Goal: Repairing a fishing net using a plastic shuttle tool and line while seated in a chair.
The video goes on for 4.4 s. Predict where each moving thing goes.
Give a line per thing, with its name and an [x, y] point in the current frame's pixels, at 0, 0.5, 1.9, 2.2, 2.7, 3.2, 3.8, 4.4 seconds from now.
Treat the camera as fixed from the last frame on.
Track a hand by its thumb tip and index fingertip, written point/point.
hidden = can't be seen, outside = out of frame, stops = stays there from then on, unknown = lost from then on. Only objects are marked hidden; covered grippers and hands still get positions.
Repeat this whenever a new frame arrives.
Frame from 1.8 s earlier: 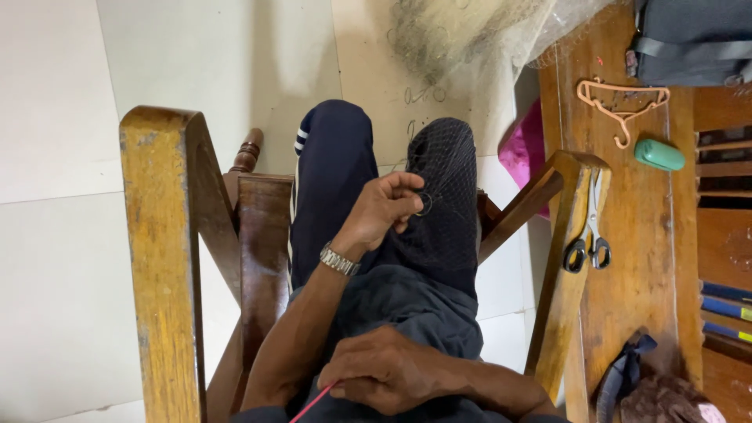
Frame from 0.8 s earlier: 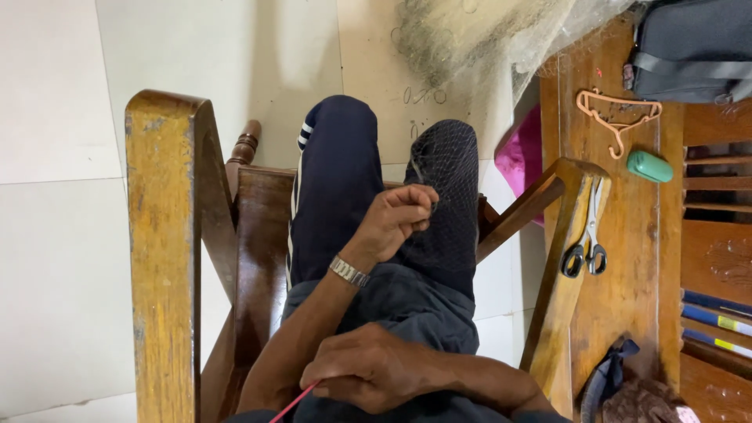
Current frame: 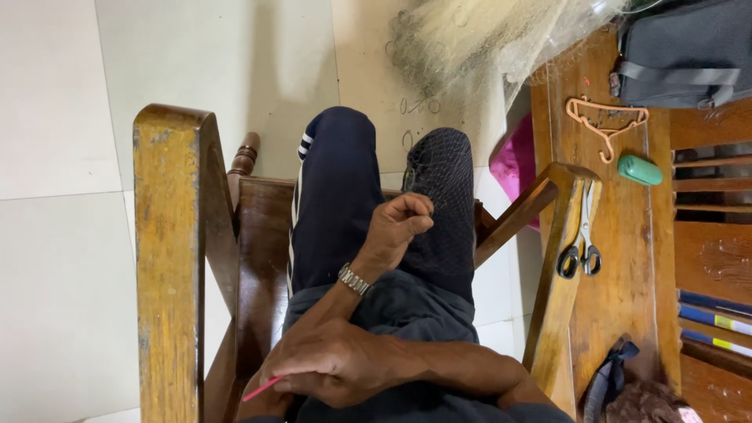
pink plastic netting shuttle: [270, 384] [280, 378] [299, 375] [432, 149] [454, 225] [441, 200] [511, 202] [461, 223]
fishing net with metal rings: [441, 167] [449, 168] [450, 162] [441, 138] [443, 160] [448, 160] [448, 163] [456, 164]
left hand: [432, 221]/[425, 217] [438, 222]/[427, 218] [425, 202]/[413, 203] [425, 204]/[416, 198] [436, 211]/[421, 197] [445, 212]/[429, 201] [443, 206]/[428, 198] [450, 208]/[442, 203]
right hand: [277, 387]/[265, 379] [290, 388]/[266, 370] [326, 363]/[309, 358] [430, 216]/[424, 206] [461, 232]/[460, 222] [454, 210]/[460, 196] [493, 202]/[493, 199] [472, 223]/[468, 213]

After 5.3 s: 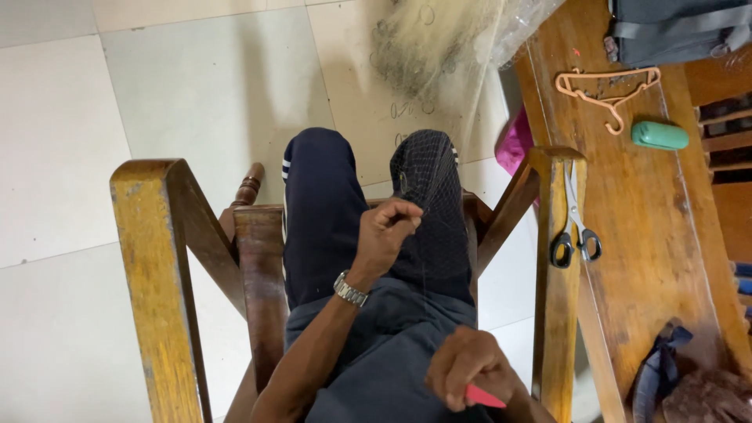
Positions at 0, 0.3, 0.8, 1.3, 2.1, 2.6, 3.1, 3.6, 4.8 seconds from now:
pink plastic netting shuttle: [482, 396] [449, 390] [420, 379] [424, 385] [400, 367] [383, 363] [382, 351] stops
left hand: [417, 217]/[420, 216] [413, 227]/[410, 228] [417, 221]/[411, 210] [419, 180]/[428, 221] [399, 184]/[398, 206] [402, 181]/[401, 196] [407, 178]/[403, 192] [414, 182]/[413, 197] [401, 198]/[403, 204]
right hand: [466, 393]/[451, 403] [432, 379]/[424, 401] [412, 376]/[397, 385] [418, 382]/[403, 391] [398, 366]/[384, 374] [382, 364]/[374, 370] [383, 352]/[375, 358] stops

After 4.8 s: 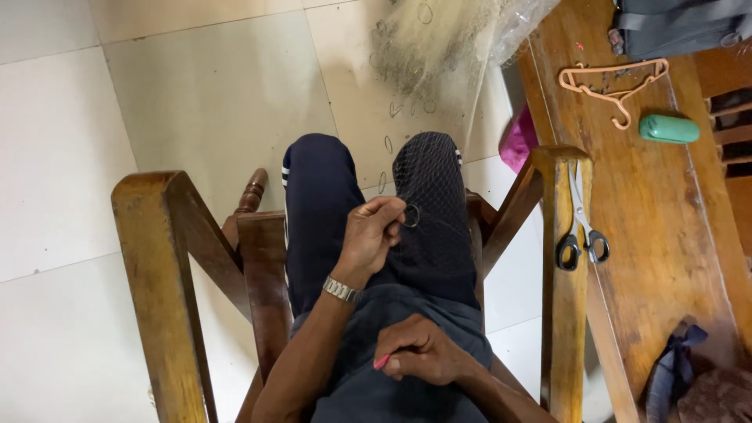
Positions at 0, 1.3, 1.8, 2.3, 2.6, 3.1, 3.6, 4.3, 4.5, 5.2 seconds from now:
pink plastic netting shuttle: [382, 362] [412, 384] [423, 353] [352, 385] [317, 374] [325, 387] [402, 321] [410, 318] [412, 320] [422, 296]
left hand: [402, 202]/[403, 208] [422, 219]/[423, 227] [406, 219]/[407, 228] [395, 227]/[394, 222] [387, 224]/[386, 217] [394, 229]/[395, 225] [403, 221]/[398, 219] [416, 200]/[437, 226] [432, 200]/[439, 215] [394, 206]/[395, 212]
right hand: [384, 363]/[374, 368] [416, 378]/[404, 386] [428, 356]/[418, 362] [357, 384]/[352, 392] [322, 376]/[322, 384] [335, 384]/[326, 384] [405, 328]/[394, 336] [412, 323]/[400, 332] [414, 326]/[402, 334] [422, 305]/[411, 309]

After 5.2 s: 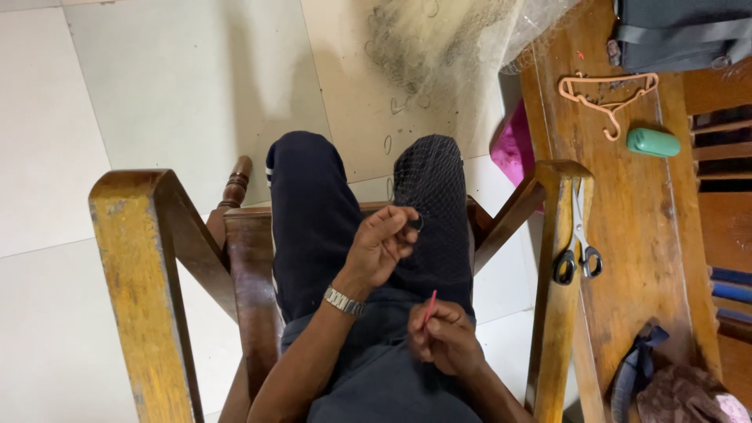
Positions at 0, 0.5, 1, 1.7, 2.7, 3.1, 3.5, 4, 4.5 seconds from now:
pink plastic netting shuttle: [429, 311] [443, 234] [455, 219] [452, 226] [439, 231] [428, 230] [435, 236] [448, 234] [464, 234]
left hand: [402, 217]/[402, 224] [411, 222]/[413, 229] [413, 211]/[418, 213] [406, 203]/[415, 200] [412, 210]/[416, 215] [409, 207]/[409, 214] [409, 209]/[411, 216] [415, 216]/[416, 220] [427, 214]/[428, 217]
right hand: [430, 321]/[417, 324] [443, 216]/[429, 216] [434, 213]/[436, 206] [428, 217]/[431, 213] [435, 209]/[421, 212] [426, 211]/[414, 195] [428, 216]/[422, 217] [445, 218]/[440, 222] [456, 222]/[456, 228]

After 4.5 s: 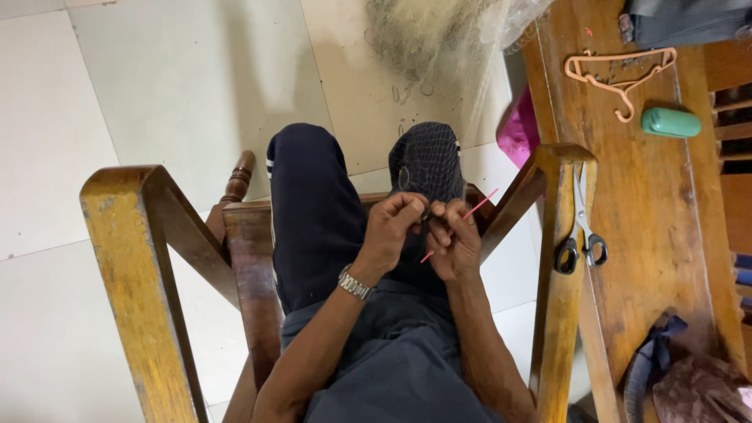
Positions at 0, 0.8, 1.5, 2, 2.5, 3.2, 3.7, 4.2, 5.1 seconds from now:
pink plastic netting shuttle: [458, 224] [480, 226] [486, 230] [492, 229] [486, 226] stops
fishing net with metal rings: [428, 160] [439, 156] stops
left hand: [420, 204]/[422, 208] [443, 206]/[445, 209] [442, 200]/[448, 204] [450, 191]/[449, 194] [444, 185]/[441, 191] [443, 183]/[453, 203] [450, 201]/[450, 202] [452, 202]/[451, 205] [452, 211]/[451, 213]
right hand: [450, 212]/[451, 218] [470, 213]/[471, 220] [475, 224]/[478, 225] [482, 224]/[483, 227] [476, 219]/[477, 222] [473, 220]/[474, 228] [470, 219]/[473, 226] [473, 217]/[474, 223] [475, 217]/[476, 221]

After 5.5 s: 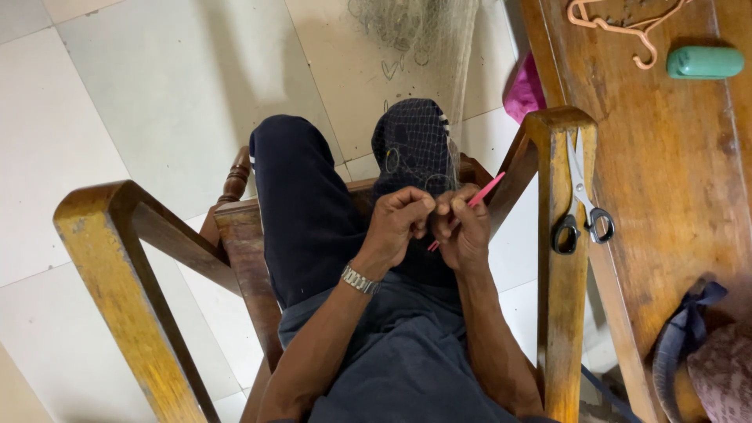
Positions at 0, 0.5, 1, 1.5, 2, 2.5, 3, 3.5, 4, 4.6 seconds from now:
pink plastic netting shuttle: [468, 209] [478, 243] [425, 336] [373, 337] [219, 400] [136, 387] [367, 200] [388, 184] [377, 181] [379, 173]
fishing net with metal rings: [417, 140] [412, 149] [405, 150] [395, 154] [388, 163] [375, 167] [370, 151] [379, 137] [377, 132] [380, 130]
left hand: [432, 203]/[432, 205] [410, 198]/[411, 198] [404, 194]/[405, 197] [376, 208]/[381, 216] [387, 236]/[377, 225] [370, 228]/[369, 224] [369, 214]/[370, 206] [384, 205]/[379, 200] [375, 199]/[375, 198] [378, 186]/[374, 182]
right hand: [457, 200]/[459, 203] [477, 249]/[463, 251] [430, 338]/[411, 342] [376, 341]/[367, 349] [231, 403]/[229, 401] [176, 373]/[154, 385] [353, 223]/[349, 218] [381, 193]/[373, 190] [391, 188]/[397, 181] [392, 178]/[397, 175]

